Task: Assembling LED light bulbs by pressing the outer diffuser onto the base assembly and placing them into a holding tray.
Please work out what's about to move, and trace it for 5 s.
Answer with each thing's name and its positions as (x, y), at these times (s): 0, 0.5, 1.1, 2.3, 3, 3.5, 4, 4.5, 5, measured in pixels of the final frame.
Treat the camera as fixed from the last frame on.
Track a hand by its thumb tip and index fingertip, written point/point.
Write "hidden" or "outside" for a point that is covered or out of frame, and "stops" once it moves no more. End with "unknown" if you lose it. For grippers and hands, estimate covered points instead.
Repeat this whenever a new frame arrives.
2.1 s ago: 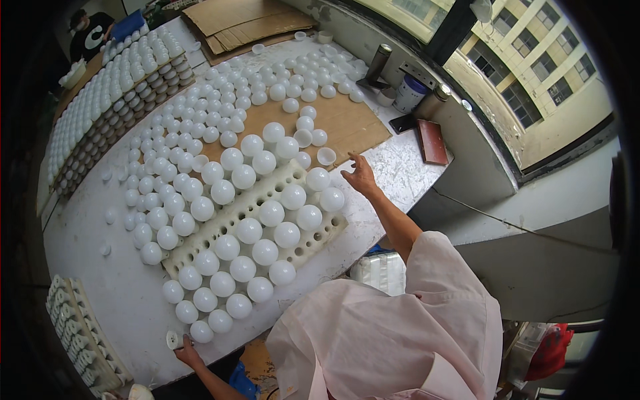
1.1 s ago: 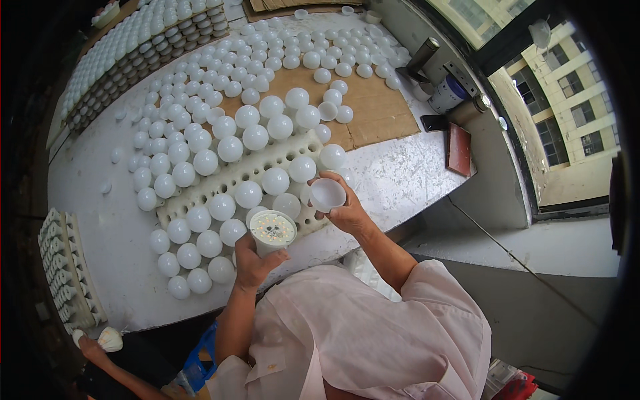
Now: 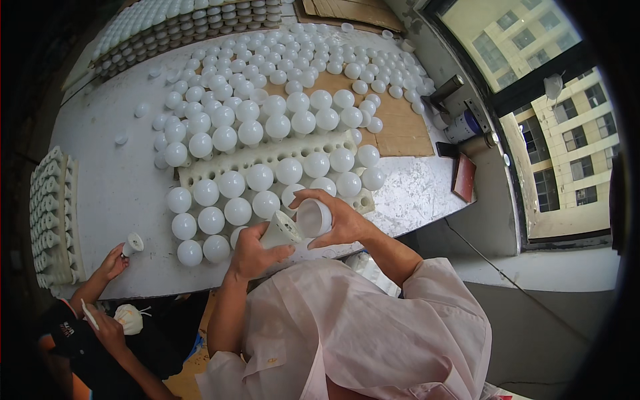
white LED bulb base: (281, 231) (283, 247) (281, 251) hidden hidden hidden hidden hidden hidden
white dome diffuser: (313, 217) (303, 246) (301, 251) (330, 216) stops
white LED bulb base: (133, 244) (133, 244) (133, 244) (126, 222) (133, 269) (292, 201) (363, 210) (308, 241) (292, 248)
white dome diffuser: (354, 137) (354, 137) (354, 137) (354, 137) (356, 138) (395, 146) (371, 196) (335, 214) (325, 217)
left hand: (289, 248)/(288, 233) (295, 264)/(286, 245) (294, 265)/(288, 258) (133, 220)/(130, 231) (128, 269)/(130, 259) (274, 240)/(259, 217) (335, 245)/(334, 226) (308, 255)/(310, 236) (299, 258)/(302, 240)
right hand: (312, 247)/(299, 192) (299, 267)/(274, 230) (292, 266)/(283, 242) (363, 228)/(370, 208) (352, 153)/(352, 132) (388, 156)/(391, 137) (379, 212)/(352, 178) (351, 227)/(320, 193) (344, 226)/(310, 195)

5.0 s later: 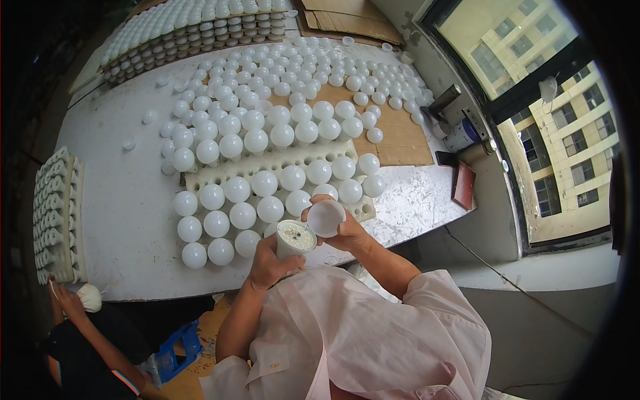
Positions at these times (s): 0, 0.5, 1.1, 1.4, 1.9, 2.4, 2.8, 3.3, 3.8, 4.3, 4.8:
white LED bulb base: (295, 241) (290, 250) (302, 258) (311, 239) hidden hidden hidden hidden hidden hidden hidden
white dome diffuser: (326, 218) (311, 248) (324, 261) (327, 239) (355, 215) stops
white LED bulb base: hidden (61, 263) (61, 263) (61, 263) (61, 263) (61, 263) (61, 263) (61, 263) (61, 263) (110, 267) (56, 229)
white dome diffuser: (375, 135) (375, 135) (375, 135) (375, 135) (375, 135) (367, 134) (371, 152) (374, 188) (405, 199) (399, 196) (342, 188)
left hand: (301, 259)/(305, 242) (302, 270)/(293, 251) (317, 282)/(301, 262) (310, 256)/(305, 249) (304, 245)/(300, 236) (277, 262)/(271, 254) (267, 255)/(263, 250) (247, 242)/(244, 236) (180, 260)/(169, 243) (201, 241)/(190, 223) (177, 246)/(170, 238)
right hand: (344, 227)/(312, 199) (309, 270)/(289, 232) (314, 277)/(303, 260) (319, 261)/(322, 222) (346, 231)/(352, 205) (368, 144)/(376, 128) (365, 157)/(375, 144) (374, 201)/(382, 188) (409, 191)/(412, 189) (397, 194)/(405, 185) (336, 208)/(343, 172)

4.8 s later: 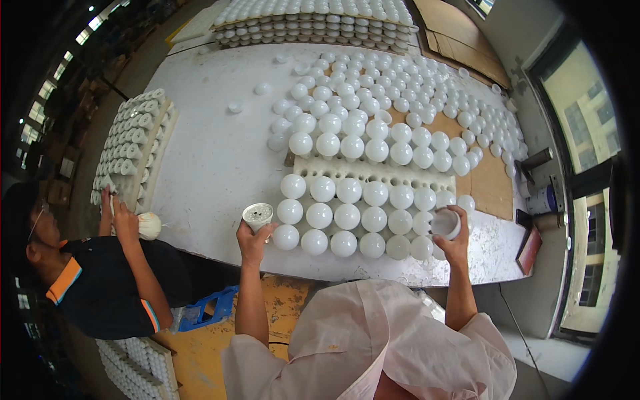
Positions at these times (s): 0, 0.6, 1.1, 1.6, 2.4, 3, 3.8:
white LED bulb base: (257, 217) (412, 237) (408, 244) (405, 256) (420, 257) (428, 265) (490, 239)
white dome diffuser: (445, 223) (397, 232) (385, 249) (375, 264) (387, 270) (395, 276) (493, 251)
left hand: (270, 224)/(263, 213) (359, 265)/(357, 247) (364, 273)/(359, 254) (363, 282)/(358, 262) (377, 275)/(370, 260) (383, 279)/(370, 271) (266, 224)/(267, 214)
right hand: (433, 239)/(449, 208) (398, 252)/(380, 212) (374, 277)/(368, 229) (367, 285)/(356, 245) (372, 281)/(368, 260) (379, 282)/(379, 270) (471, 249)/(495, 240)

